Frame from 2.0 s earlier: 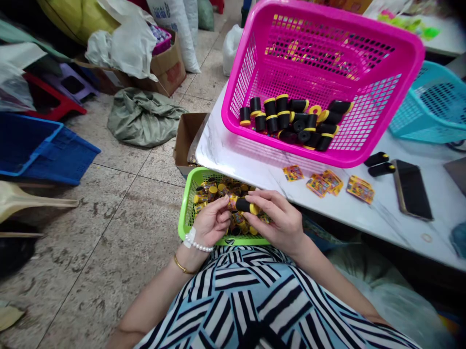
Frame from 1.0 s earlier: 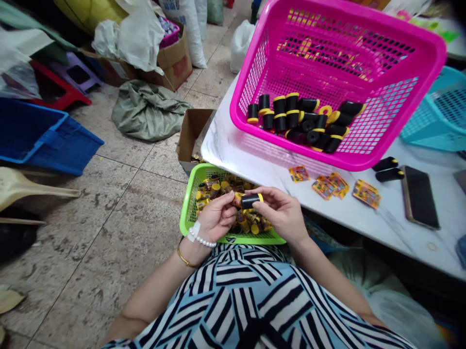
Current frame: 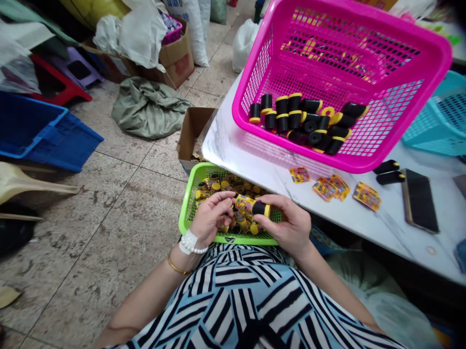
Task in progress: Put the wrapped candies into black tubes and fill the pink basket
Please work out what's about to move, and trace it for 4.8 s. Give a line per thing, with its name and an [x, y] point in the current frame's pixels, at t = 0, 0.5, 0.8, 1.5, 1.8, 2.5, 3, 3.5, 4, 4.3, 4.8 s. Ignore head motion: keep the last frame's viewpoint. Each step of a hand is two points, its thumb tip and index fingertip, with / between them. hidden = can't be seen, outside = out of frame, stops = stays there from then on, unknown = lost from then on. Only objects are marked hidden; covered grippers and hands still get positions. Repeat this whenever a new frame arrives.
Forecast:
black tube with yellow cap: [260, 208] [252, 211] [244, 208] [247, 208] [244, 208] [244, 207] [246, 209] [242, 212] [242, 207] [247, 213] [250, 220]
yellow printed wrapper sleeve: [244, 205] [244, 208] [240, 205] [243, 207] [242, 207] [242, 207] [244, 208] [240, 212] [241, 206] [246, 213] [249, 220]
left hand: [235, 201]/[236, 196] [248, 213]/[249, 206] [247, 206]/[249, 204] [248, 204]/[251, 200] [245, 207]/[245, 204] [244, 212]/[245, 202] [250, 206]/[244, 214] [246, 203]/[241, 215] [248, 208]/[243, 207] [246, 199]/[244, 218] [251, 208]/[249, 215]
right hand: [256, 216]/[260, 201] [252, 221]/[251, 203] [248, 217]/[245, 199] [253, 216]/[252, 204] [249, 218]/[249, 207] [249, 214]/[249, 203] [250, 217]/[249, 205] [244, 220]/[245, 209] [244, 214]/[248, 207] [251, 217]/[247, 204] [256, 221]/[252, 213]

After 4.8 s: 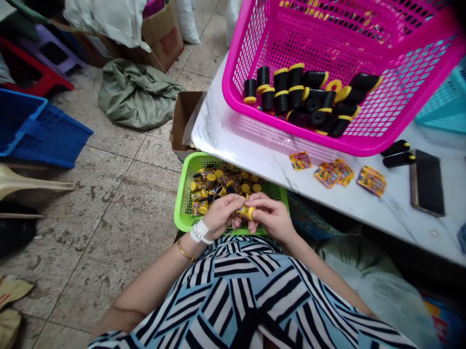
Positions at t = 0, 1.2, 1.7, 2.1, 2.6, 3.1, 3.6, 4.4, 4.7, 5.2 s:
yellow printed wrapper sleeve: [300, 161] [298, 156] [294, 155] [250, 188] [247, 197] [248, 199] [240, 197] [233, 197] [229, 192] [220, 194]
left hand: [246, 200]/[245, 207] [257, 198]/[254, 194] [253, 195]/[250, 196] [253, 192]/[250, 186] [238, 194]/[237, 196] [234, 193]/[235, 200] [227, 196]/[231, 197] [229, 199]/[230, 201] [220, 196]/[220, 194] [222, 191]/[217, 192]
right hand: [251, 214]/[248, 205] [290, 159]/[301, 156] [289, 157]/[300, 155] [256, 189]/[252, 189] [247, 204]/[246, 203] [251, 191]/[251, 204] [243, 196]/[245, 208] [238, 200]/[238, 208] [238, 194]/[238, 202] [234, 195]/[234, 202]

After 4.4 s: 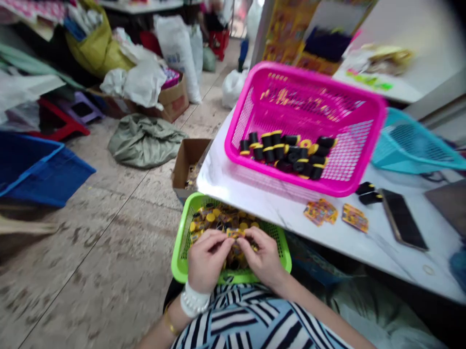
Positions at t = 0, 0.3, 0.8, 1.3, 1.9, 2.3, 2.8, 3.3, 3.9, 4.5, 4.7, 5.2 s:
yellow printed wrapper sleeve: [237, 237] [232, 232] [224, 234] [224, 236] [235, 217] [244, 222] [242, 225] [242, 224] [244, 225] [240, 238] [239, 241] [243, 242]
black tube with yellow cap: [277, 138] hidden hidden hidden [297, 126] [260, 223] [258, 227] [258, 225] [257, 231] [246, 240] stops
left hand: [233, 239]/[233, 241] [225, 236]/[224, 234] [227, 231]/[222, 231] [221, 229]/[221, 234] [232, 217]/[228, 218] [245, 220]/[240, 222] [241, 219]/[239, 224] [241, 218]/[237, 223] [235, 223]/[235, 219] [244, 236]/[245, 233] [245, 241]/[243, 236] [241, 240]/[241, 236]
right hand: [241, 240]/[242, 248] [241, 234]/[241, 242] [238, 234]/[238, 242] [251, 193]/[252, 200] [290, 136]/[288, 116] [265, 233]/[262, 218] [260, 233]/[259, 222] [261, 232]/[260, 221] [257, 239]/[259, 226] [249, 250]/[245, 231] [249, 251]/[247, 233] [249, 253]/[249, 235]

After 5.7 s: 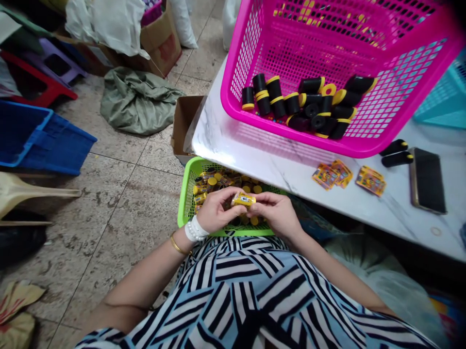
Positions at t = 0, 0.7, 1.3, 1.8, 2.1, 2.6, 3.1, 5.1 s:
black tube with yellow cap: [245, 200] [247, 209] [242, 209] hidden hidden hidden hidden hidden
yellow printed wrapper sleeve: hidden hidden hidden [326, 172] [279, 177] [246, 201] [245, 201] hidden
black tube with yellow cap: [274, 87] [274, 87] [274, 87] [274, 87] [274, 87] [274, 87] [274, 87] [276, 107]
left hand: [247, 208]/[246, 198] [243, 202]/[242, 203] [241, 199]/[237, 206] [250, 192]/[245, 187] [281, 185]/[275, 181] [242, 192]/[237, 197] [234, 209]/[241, 206] unknown
right hand: [248, 208]/[248, 200] [252, 214]/[249, 204] [268, 203]/[264, 196] [332, 176]/[326, 178] [286, 192]/[282, 183] [251, 194]/[255, 206] [252, 191]/[255, 209] [270, 116]/[265, 84]

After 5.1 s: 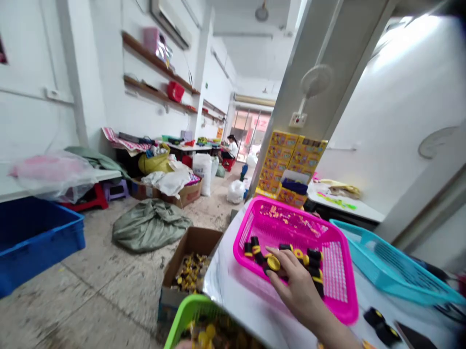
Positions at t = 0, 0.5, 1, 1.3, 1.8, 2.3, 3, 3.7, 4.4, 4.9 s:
black tube with yellow cap: [272, 262] [265, 346] outside outside outside outside outside outside outside outside
right hand: [270, 268]/[265, 250] outside/[263, 331] outside/[260, 346] outside/[257, 345] outside outside outside outside outside outside

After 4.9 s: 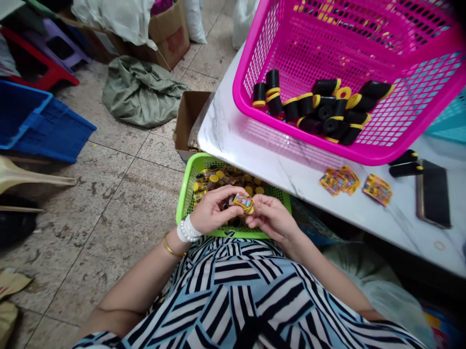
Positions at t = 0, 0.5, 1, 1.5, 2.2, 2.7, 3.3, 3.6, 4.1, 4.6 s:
yellow printed wrapper sleeve: [242, 202] [231, 209] [235, 209] [236, 211] [241, 213] [241, 208] [241, 228] [247, 210] [245, 215] [248, 210]
black tube with yellow cap: [245, 204] [233, 210] [237, 208] [238, 210] [242, 213] [243, 208] [244, 228] [248, 210] [247, 215] [249, 210]
left hand: [245, 209]/[248, 196] [238, 203]/[229, 217] [238, 207]/[236, 206] [239, 208]/[238, 209] [242, 222]/[249, 210] [241, 211]/[240, 208] [250, 215]/[246, 230] [252, 214]/[251, 204] [253, 219]/[251, 212] [248, 201]/[249, 207]
right hand: [252, 202]/[251, 207] [235, 218]/[236, 210] [245, 216]/[242, 206] [245, 218]/[242, 208] [245, 213]/[243, 211] [250, 216]/[248, 204] [251, 235]/[246, 223] [257, 218]/[256, 206] [255, 223]/[254, 212] [254, 218]/[253, 209]

